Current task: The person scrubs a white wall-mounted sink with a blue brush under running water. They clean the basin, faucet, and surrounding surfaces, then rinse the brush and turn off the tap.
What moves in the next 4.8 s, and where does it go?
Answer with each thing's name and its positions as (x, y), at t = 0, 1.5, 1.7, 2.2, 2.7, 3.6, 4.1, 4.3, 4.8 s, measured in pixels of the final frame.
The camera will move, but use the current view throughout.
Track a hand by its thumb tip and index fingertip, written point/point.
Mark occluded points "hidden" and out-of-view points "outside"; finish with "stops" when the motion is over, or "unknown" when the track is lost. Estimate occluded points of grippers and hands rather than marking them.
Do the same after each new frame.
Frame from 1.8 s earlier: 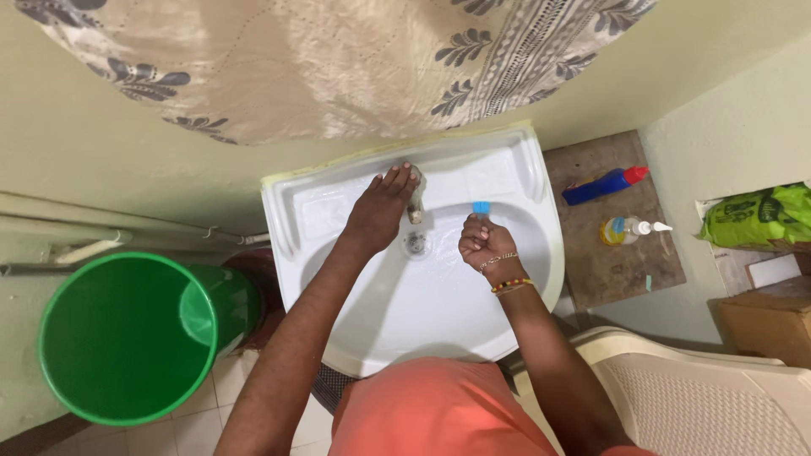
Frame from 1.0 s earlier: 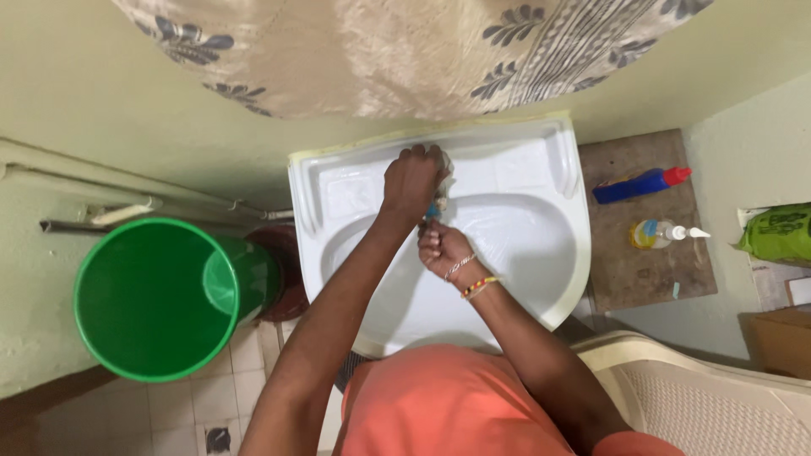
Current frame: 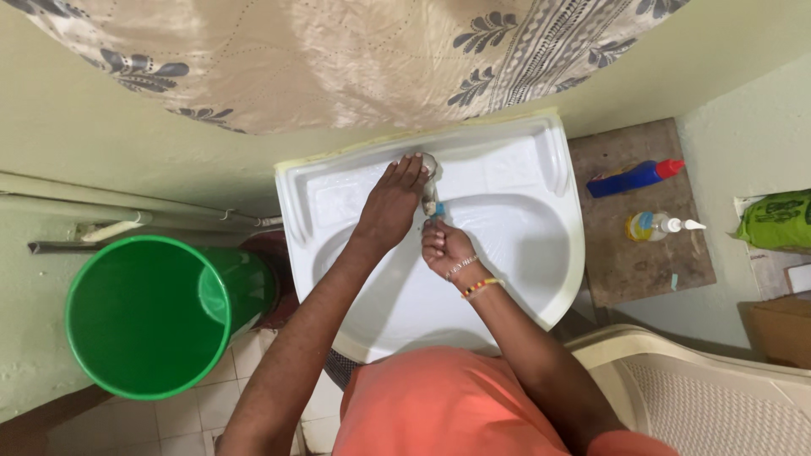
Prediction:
blue scrub brush: (436, 217) (488, 153) (530, 155) (487, 162) (448, 198) (402, 227) (411, 210) (404, 190) (409, 206)
left hand: (404, 195)/(422, 167) (400, 194)/(425, 165) (401, 192)/(424, 163) (403, 196)/(425, 166) (404, 194)/(425, 163) (414, 239)/(422, 250) (405, 216)/(402, 230) (405, 204)/(402, 218) (407, 213)/(404, 222)
right hand: (434, 220)/(433, 226) (498, 163)/(500, 164) (531, 171)/(532, 177) (497, 179)/(500, 180) (456, 202)/(469, 217) (420, 255)/(423, 230) (448, 185)/(415, 171) stops

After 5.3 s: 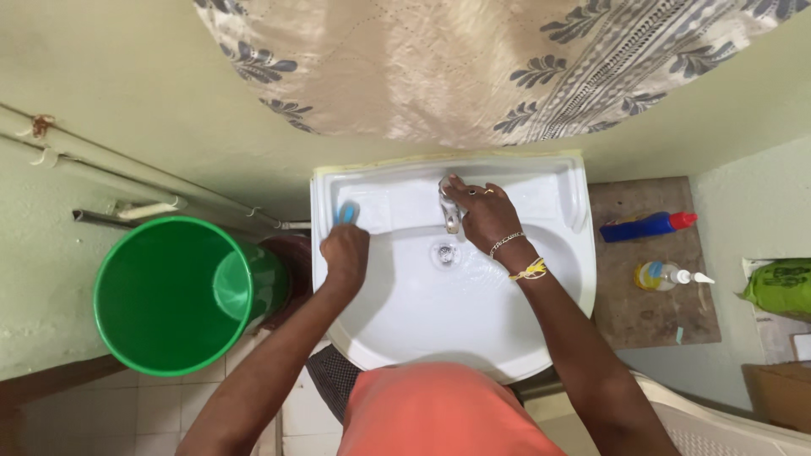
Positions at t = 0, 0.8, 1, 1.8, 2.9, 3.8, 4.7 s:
blue scrub brush: (346, 220) (347, 202) (354, 196) (385, 197) (383, 215) (360, 228) (444, 269)
left hand: (350, 237)/(353, 240) (349, 222)/(351, 226) (358, 197)/(359, 205) (383, 205)/(385, 215) (375, 228)/(376, 233) (352, 237)/(352, 238) (436, 270)/(431, 293)
right hand: (473, 214)/(447, 192) (474, 218)/(450, 194) (474, 219)/(451, 193) (474, 216)/(447, 186) (473, 215)/(447, 187) (474, 217)/(449, 186) (450, 272)/(441, 272)

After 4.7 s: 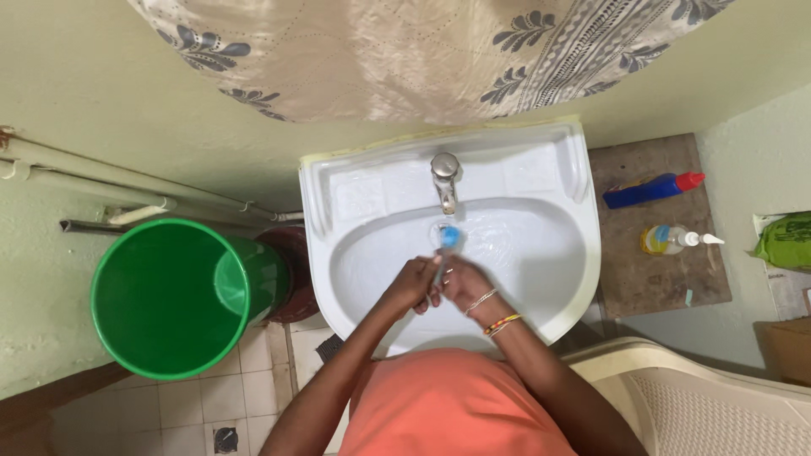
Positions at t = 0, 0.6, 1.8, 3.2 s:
blue scrub brush: (445, 252) (476, 217) hidden (399, 317)
left hand: (435, 253)/(433, 278) (457, 186)/(450, 177) (441, 192)/(449, 178) (433, 187)/(455, 161)
right hand: (451, 254)/(443, 255) (474, 224)/(474, 224) (388, 255)/(383, 247) (401, 315)/(398, 311)

